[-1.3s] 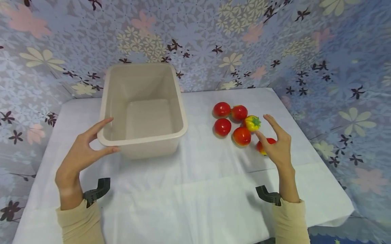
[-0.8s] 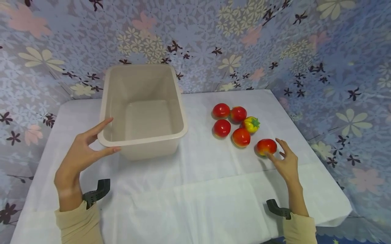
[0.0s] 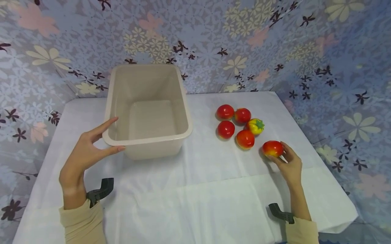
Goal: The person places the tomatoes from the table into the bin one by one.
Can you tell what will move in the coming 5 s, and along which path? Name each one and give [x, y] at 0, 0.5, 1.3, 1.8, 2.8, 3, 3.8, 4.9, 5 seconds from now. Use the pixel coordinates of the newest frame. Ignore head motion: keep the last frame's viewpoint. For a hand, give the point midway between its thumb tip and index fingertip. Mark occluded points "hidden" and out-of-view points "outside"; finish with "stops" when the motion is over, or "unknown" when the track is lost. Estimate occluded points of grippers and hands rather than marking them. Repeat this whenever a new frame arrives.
red and yellow tomato: [272, 149] [272, 139] [239, 113] [215, 104] [166, 106] [165, 107] [137, 115] stops
right hand: [278, 148] [279, 139] [248, 113] [225, 104] [179, 106] [177, 108] [186, 110] [225, 105] [228, 107]

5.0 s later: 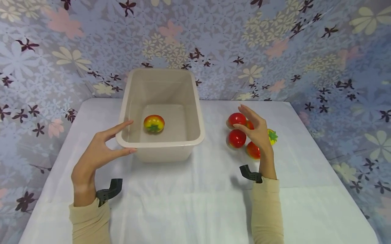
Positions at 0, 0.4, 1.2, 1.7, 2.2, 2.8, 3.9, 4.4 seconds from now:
red tomato with yellow top: [237, 138] [237, 138] [237, 138] [237, 139] [238, 137] [235, 128] [224, 112] [216, 107]
right hand: [242, 116] [247, 128] [245, 135] [243, 137] [243, 136] [241, 126] [233, 111] [225, 108]

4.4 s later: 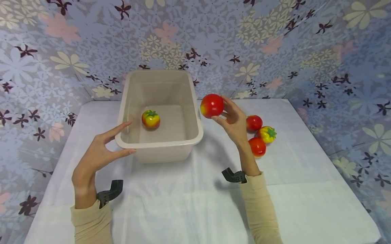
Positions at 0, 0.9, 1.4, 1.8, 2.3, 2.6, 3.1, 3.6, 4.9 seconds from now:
red tomato with yellow top: [212, 106] [196, 112] [191, 116] [187, 119] [181, 140] stops
right hand: [222, 106] [208, 113] [202, 115] [201, 116] [217, 112] [235, 108] [254, 114] [264, 122] [262, 143]

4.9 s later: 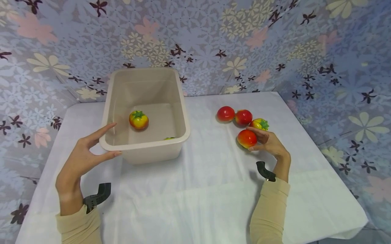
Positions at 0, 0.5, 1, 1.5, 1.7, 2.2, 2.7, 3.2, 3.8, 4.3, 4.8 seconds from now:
orange-red and yellow tomato: [247, 139] [243, 136] [236, 129] [227, 120] [223, 118] [209, 109] [209, 107] [203, 100] [179, 95] [171, 100] [166, 104]
right hand: [252, 138] [249, 135] [243, 127] [233, 120] [230, 117] [217, 108] [219, 106] [216, 100] [194, 95] [186, 98] [182, 99]

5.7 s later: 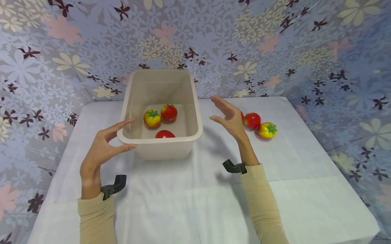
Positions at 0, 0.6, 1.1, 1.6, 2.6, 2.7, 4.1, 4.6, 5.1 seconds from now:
yellow-topped tomato with green stem: [266, 131] [266, 131] [266, 131] [266, 131] [267, 132] [267, 132] [263, 122] [244, 115] [227, 112]
right hand: [217, 108] [247, 111] [270, 117] [279, 124] [273, 129] [273, 129] [269, 120] [250, 114] [235, 111]

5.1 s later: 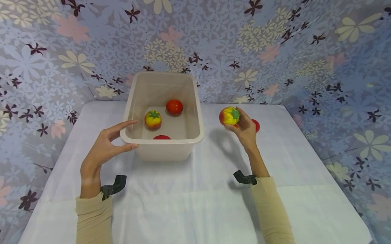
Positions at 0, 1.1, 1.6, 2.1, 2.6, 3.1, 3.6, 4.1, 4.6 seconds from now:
yellow-topped tomato with green stem: [229, 117] [212, 106] [200, 106] [191, 108] [191, 109] [191, 109] [182, 134] stops
right hand: [236, 116] [221, 105] [209, 106] [199, 108] [199, 109] [198, 109] [199, 109] [205, 107] [220, 103]

